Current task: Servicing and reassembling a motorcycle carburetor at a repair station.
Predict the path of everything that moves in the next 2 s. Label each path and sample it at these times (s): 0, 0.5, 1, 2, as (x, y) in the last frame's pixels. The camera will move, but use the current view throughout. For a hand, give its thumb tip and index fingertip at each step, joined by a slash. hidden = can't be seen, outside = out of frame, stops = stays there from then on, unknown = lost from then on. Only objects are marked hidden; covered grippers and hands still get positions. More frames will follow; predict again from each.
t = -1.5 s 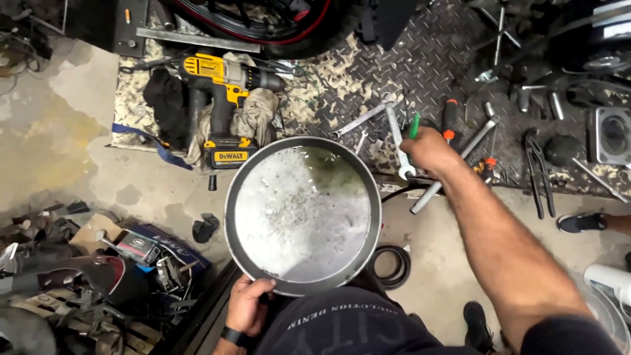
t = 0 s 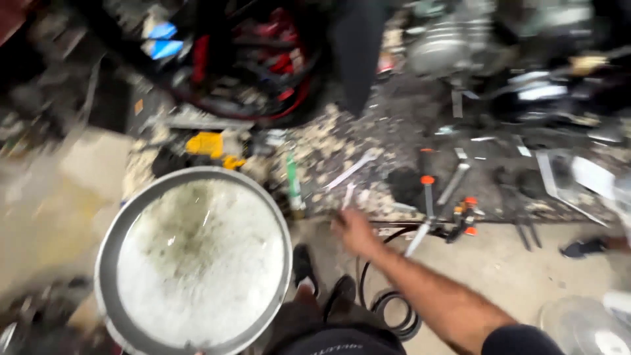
round metal pan: hidden (260, 228) (340, 241) (426, 318)
right hand: (336, 221)/(337, 218) (462, 307)/(479, 280) outside outside

